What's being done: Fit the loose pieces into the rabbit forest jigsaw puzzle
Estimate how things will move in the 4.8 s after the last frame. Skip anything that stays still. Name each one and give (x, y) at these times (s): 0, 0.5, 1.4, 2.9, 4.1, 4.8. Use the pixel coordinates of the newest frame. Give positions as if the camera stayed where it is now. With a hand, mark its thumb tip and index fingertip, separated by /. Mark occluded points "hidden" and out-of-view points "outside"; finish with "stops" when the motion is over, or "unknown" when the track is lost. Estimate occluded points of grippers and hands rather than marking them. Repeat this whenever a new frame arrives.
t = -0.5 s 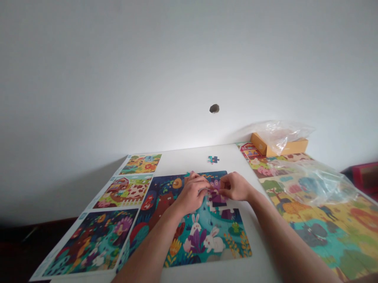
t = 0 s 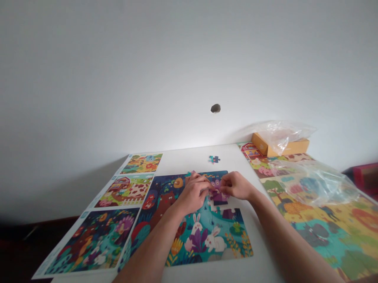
purple flower puzzle section: (219, 195) (220, 185) (216, 187) (217, 186) (216, 187) (212, 187)
left hand: (206, 190)/(214, 192) (213, 193)/(216, 179) (211, 185)/(212, 178) (207, 179)/(212, 175) (202, 179)/(206, 174) (187, 183)/(198, 183)
right hand: (223, 190)/(224, 192) (227, 178)/(228, 181) (220, 188)/(214, 181) (215, 177)/(217, 181) (221, 171)/(221, 178) (210, 188)/(209, 183)

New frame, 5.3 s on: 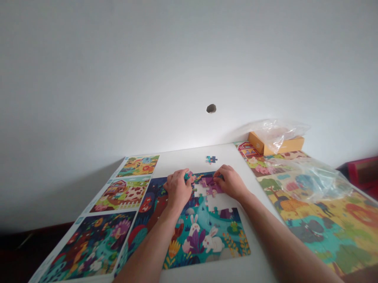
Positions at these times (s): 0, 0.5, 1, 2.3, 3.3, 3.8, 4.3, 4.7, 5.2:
purple flower puzzle section: (211, 185) (214, 185) (215, 187) (216, 177) (219, 185) stops
teal puzzle piece: (187, 177) (198, 176) (206, 177) (210, 189) hidden hidden hidden hidden hidden
left hand: (191, 178)/(190, 170) (197, 176)/(196, 167) (201, 177)/(203, 176) (208, 182)/(204, 178) (210, 194)/(214, 192) (213, 201)/(211, 191) (205, 181)/(204, 182) (209, 185)/(208, 189) (204, 179)/(208, 180)
right hand: (216, 179)/(215, 179) (214, 174)/(213, 171) (211, 176)/(214, 180) (213, 183)/(211, 170) (220, 175)/(225, 180) (217, 177)/(223, 182) (212, 177)/(215, 181) (213, 173)/(215, 179) (215, 171)/(217, 178)

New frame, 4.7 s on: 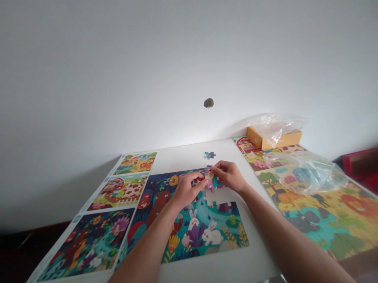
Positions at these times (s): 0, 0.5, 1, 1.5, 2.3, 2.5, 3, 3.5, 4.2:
left hand: (207, 181)/(206, 184) (203, 175)/(206, 175) (215, 204)/(212, 184) (209, 199)/(217, 186) (204, 182)/(204, 165) (207, 183)/(205, 165) (204, 182)/(209, 185) (205, 190)/(207, 193) (209, 199)/(212, 198)
right hand: (211, 168)/(214, 174) (214, 166)/(215, 174) (215, 163)/(216, 172) (214, 165)/(214, 172) (212, 169)/(214, 172) (211, 173)/(210, 172) (220, 190)/(215, 190) (219, 191)/(217, 191) (220, 183)/(218, 181)

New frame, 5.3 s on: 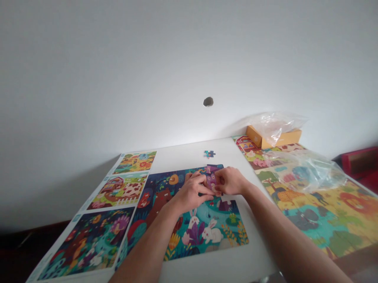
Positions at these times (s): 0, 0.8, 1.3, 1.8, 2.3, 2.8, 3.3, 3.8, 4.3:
purple flower puzzle section: (213, 182) (214, 181) (214, 180) (210, 182) (213, 187) (224, 191) stops
left hand: (214, 199)/(217, 195) (213, 200)/(216, 195) (203, 179)/(203, 175) (202, 175)/(203, 165) (207, 181)/(209, 178) (215, 199)/(220, 196) (219, 208)/(226, 197) (219, 205)/(225, 200) (219, 203)/(225, 200)
right hand: (218, 187)/(221, 186) (214, 171)/(217, 163) (216, 169)/(217, 168) (209, 177)/(205, 170) (213, 176)/(212, 177) (225, 181)/(221, 181) (227, 180)/(221, 178) (228, 181)/(221, 177) (227, 178)/(221, 175)

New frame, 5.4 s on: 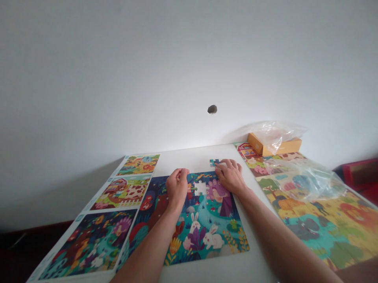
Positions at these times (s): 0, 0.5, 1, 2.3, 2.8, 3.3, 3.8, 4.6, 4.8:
teal and purple puzzle piece: (215, 163) (215, 164) (215, 165) (214, 166) (212, 163) (198, 186) (199, 177) (202, 185) (202, 186)
teal puzzle piece: hidden hidden (196, 181) (196, 180) (191, 178) (188, 177) (190, 175) (197, 180) (198, 177)
left hand: (185, 169)/(189, 173) (190, 171)/(193, 176) (198, 181)/(201, 180) (193, 181)/(200, 179) (185, 182)/(194, 175) (183, 181)/(191, 174) (194, 173)/(194, 169) (195, 185)/(202, 179) (196, 184)/(202, 174)
right hand: (217, 169)/(216, 166) (219, 171)/(216, 165) (218, 171)/(216, 164) (213, 171)/(212, 168) (215, 163)/(213, 160) (203, 183)/(199, 183) (203, 179)/(205, 179) (206, 192)/(204, 183) (207, 191)/(201, 183)

